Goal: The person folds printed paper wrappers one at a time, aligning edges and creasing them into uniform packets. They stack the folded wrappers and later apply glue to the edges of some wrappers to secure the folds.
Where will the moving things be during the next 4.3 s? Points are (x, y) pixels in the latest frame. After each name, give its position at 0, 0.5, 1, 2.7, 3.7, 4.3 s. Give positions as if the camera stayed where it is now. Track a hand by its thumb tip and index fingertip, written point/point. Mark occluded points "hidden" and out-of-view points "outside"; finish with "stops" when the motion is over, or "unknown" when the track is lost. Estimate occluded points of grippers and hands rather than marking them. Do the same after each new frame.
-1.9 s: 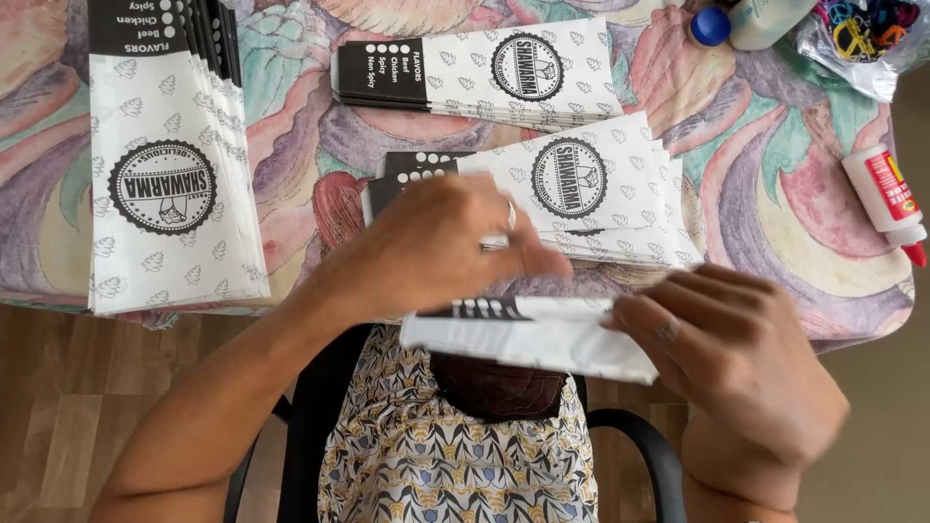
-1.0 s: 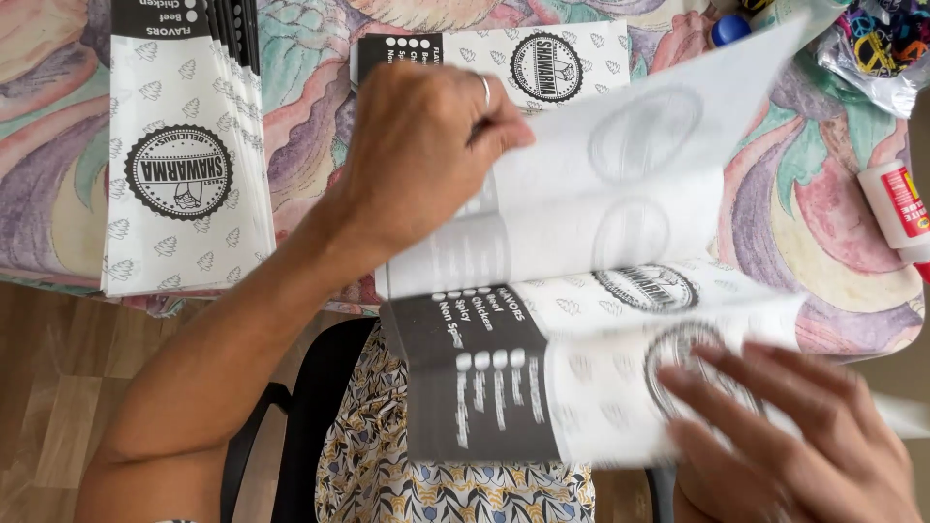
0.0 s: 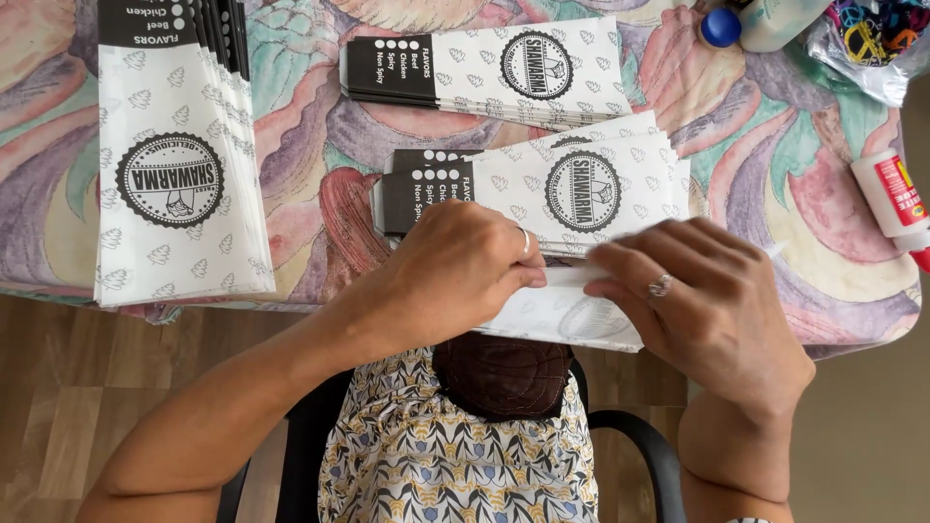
bunch of folded shawarma wrappers: (559, 308) (562, 306) (656, 369) (655, 238) (543, 178) (543, 178)
bunch of folded shawarma wrappers: (487, 68) (487, 68) (487, 68) (487, 68) (488, 65) (544, 65)
printed shawarma wrapper: hidden (587, 234) (539, 174) (533, 168) hidden hidden
left hand: (546, 281)/(539, 269) (529, 224)/(514, 233) (522, 224)/(476, 226) (477, 209)/(485, 204) (453, 107)/(448, 58) (562, 28)/(524, 20)
right hand: (584, 285)/(589, 260) (621, 323)/(650, 314) (674, 443)/(698, 381) (827, 194)/(809, 169) (542, 268)/(545, 215) (605, 262)/(630, 197)

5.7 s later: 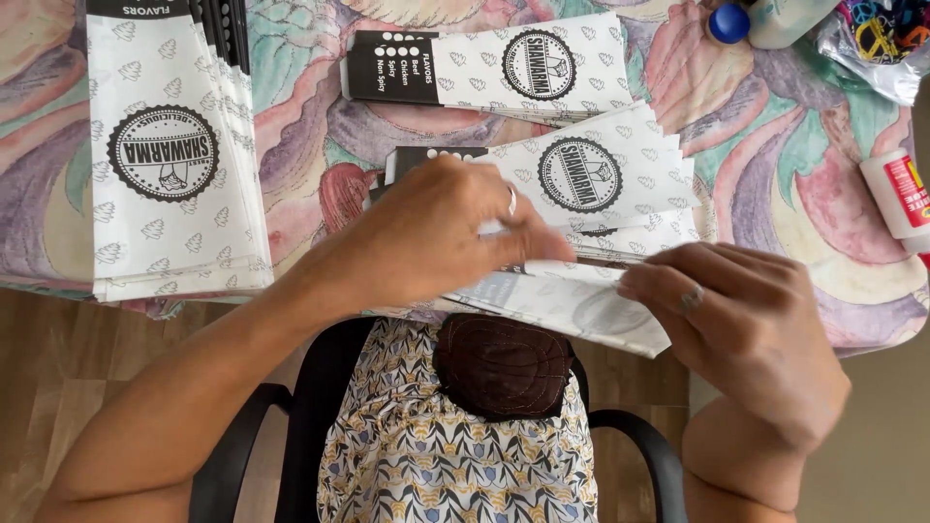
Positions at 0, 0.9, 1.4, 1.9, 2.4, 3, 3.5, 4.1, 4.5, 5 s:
bunch of folded shawarma wrappers: (552, 302) (548, 312) (549, 312) (553, 312) (550, 301) (551, 313) (546, 308) (390, 159) (243, 122) (525, 182)
printed shawarma wrapper: hidden hidden hidden hidden hidden hidden hidden (695, 343) (590, 117) (577, 146)
left hand: (559, 265)/(543, 247) (555, 289)/(533, 279) (519, 266)/(546, 270) (542, 295)/(536, 281) (536, 270)/(528, 265) (543, 296)/(531, 271) (535, 283)/(518, 271) (448, 167)/(430, 168) (417, 161)/(374, 167) (484, 209)/(413, 211)
right hand: (636, 285)/(633, 288) (582, 280)/(604, 270) (605, 274)/(602, 281) (574, 286)/(597, 269) (556, 293)/(564, 251) (578, 276)/(585, 268) (573, 283)/(568, 271) (918, 353)/(894, 330) (659, 129)/(649, 145) (627, 225)/(661, 195)

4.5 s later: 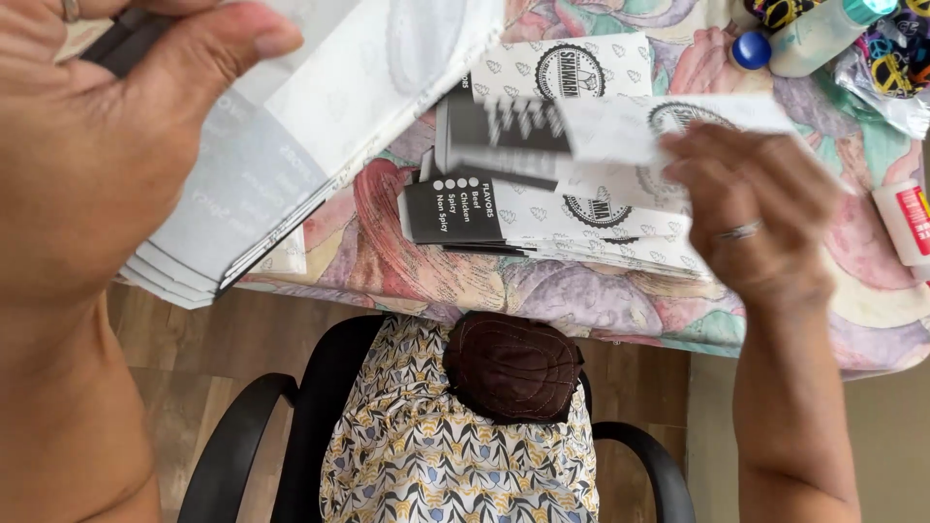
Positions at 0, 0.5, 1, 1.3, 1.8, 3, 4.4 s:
bunch of folded shawarma wrappers: (320, 123) (581, 194) (587, 223) (609, 276) (622, 176) (565, 323) (608, 326)
printed shawarma wrapper: (625, 138) (619, 166) (610, 209) stops
left hand: (483, 169)/(445, 172) (547, 218)/(483, 216) (560, 287)/(472, 254) (506, 275)/(463, 192) (441, 300)/(476, 225) (595, 319)/(572, 303) (588, 348)/(556, 329)
right hand: (694, 154)/(682, 168) (668, 242)/(708, 215) (622, 287)/(658, 273) (805, 273)/(822, 276) (746, 121)/(741, 134) (733, 487)/(731, 377) (659, 330)/(676, 332)

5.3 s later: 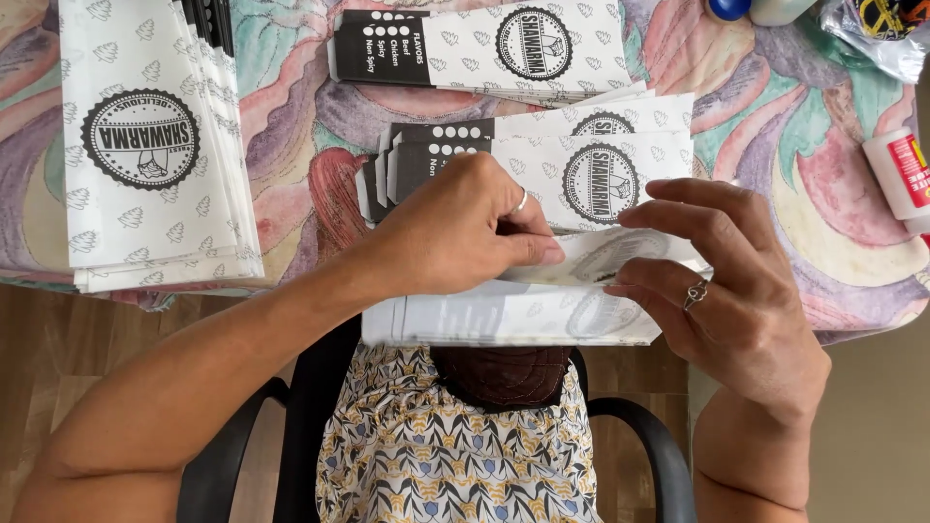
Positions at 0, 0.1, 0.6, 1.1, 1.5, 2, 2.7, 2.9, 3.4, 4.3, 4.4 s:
bunch of folded shawarma wrappers: (530, 302) (539, 296) (531, 301) (614, 435) (554, 322) (580, 307) (548, 345) (568, 365) (564, 380) (625, 439) (614, 427)
printed shawarma wrapper: hidden hidden hidden hidden hidden hidden (568, 194) (550, 157) (532, 160) hidden hidden
left hand: (558, 262)/(551, 253) (562, 263)/(555, 252) (573, 279)/(553, 270) (561, 99)/(534, 103) (575, 295)/(549, 302) (548, 210)/(524, 224) (530, 131)/(524, 135) (534, 95)/(509, 94) (534, 229)/(525, 162) (511, 125)/(505, 128) (520, 204)/(504, 167)
right hand: (608, 280)/(631, 271) (614, 273)/(632, 267) (609, 278)/(619, 281) (686, 479)/(697, 457) (637, 328)/(634, 321) (651, 348)/(655, 338) (661, 447)/(645, 401) (669, 484)/(674, 472) (636, 441)/(634, 420) (667, 492)/(701, 467) (656, 467)/(692, 443)

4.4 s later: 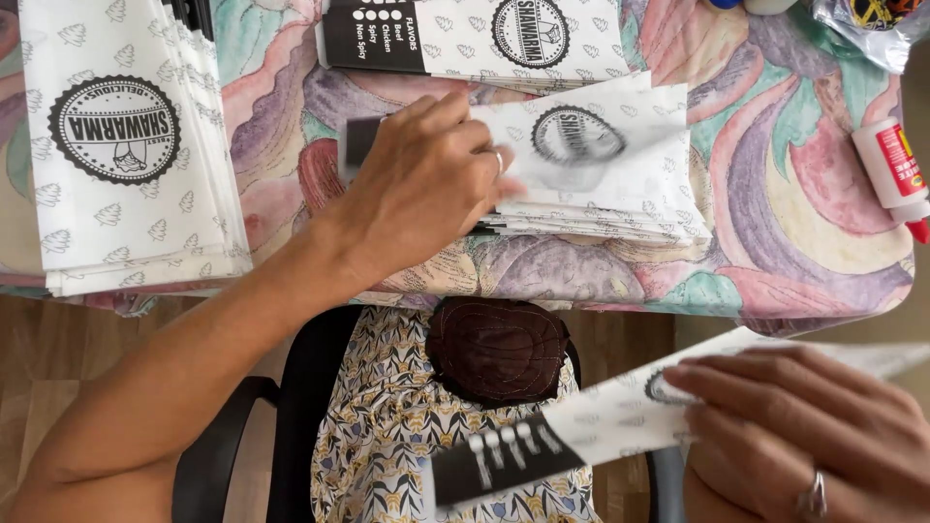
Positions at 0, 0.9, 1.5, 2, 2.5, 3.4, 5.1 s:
bunch of folded shawarma wrappers: (618, 418) (552, 300) (456, 149) (431, 111) (406, 75) (728, 345) (656, 263)
printed shawarma wrapper: hidden hidden (645, 293) (583, 96) (527, 157) hidden hidden
printed shawarma wrapper: hidden hidden hidden hidden hidden (586, 161) (538, 147)
left hand: (515, 195)/(498, 157) (544, 292)/(522, 261) (378, 111)/(363, 80) unknown
right hand: (661, 458)/(697, 432) (597, 296)/(623, 263) (771, 257)/(752, 239) (749, 69)/(745, 75) (553, 212)/(568, 183) (848, 413)/(873, 434) (902, 181)/(871, 159)

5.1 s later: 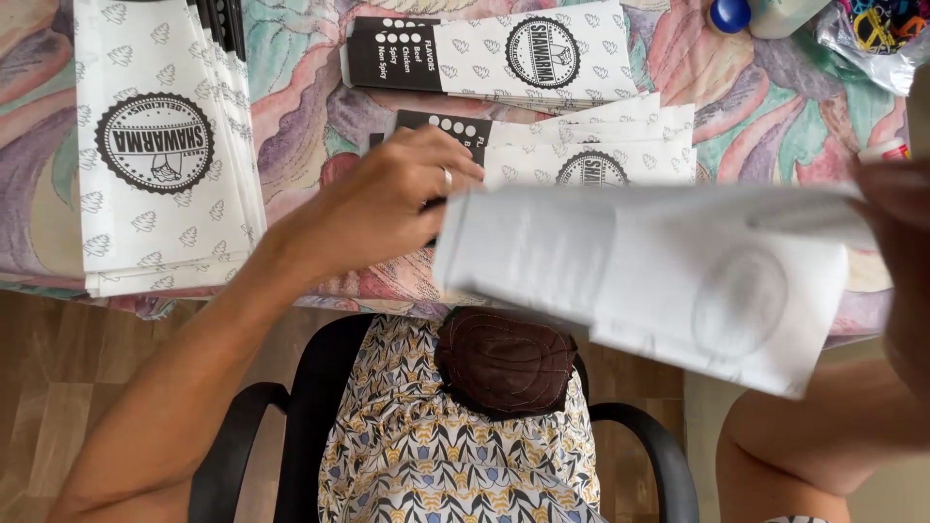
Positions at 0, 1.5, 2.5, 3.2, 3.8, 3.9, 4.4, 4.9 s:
bunch of folded shawarma wrappers: (654, 276) (548, 210) (548, 210) hidden hidden hidden hidden hidden
bunch of folded shawarma wrappers: (491, 55) (487, 70) (565, 153) (568, 180) (678, 445) (646, 399) (553, 322) (571, 293)
printed shawarma wrapper: hidden hidden hidden hidden (557, 156) (550, 173) (541, 145) (545, 149)
left hand: (459, 209)/(476, 199) (450, 127)/(459, 117) (545, 155)/(526, 162) (565, 219)/(540, 200) (528, 95)/(510, 103) (510, 106)/(518, 128) (489, 164)/(502, 147) (566, 266)/(559, 257)
right hand: (887, 198)/(858, 177) (531, 266)/(512, 166) (629, 184)/(657, 139) (589, 207)/(612, 189) (763, 487)/(757, 433) (731, 435)/(738, 400) (667, 324)/(642, 313) (608, 266)/(626, 263)

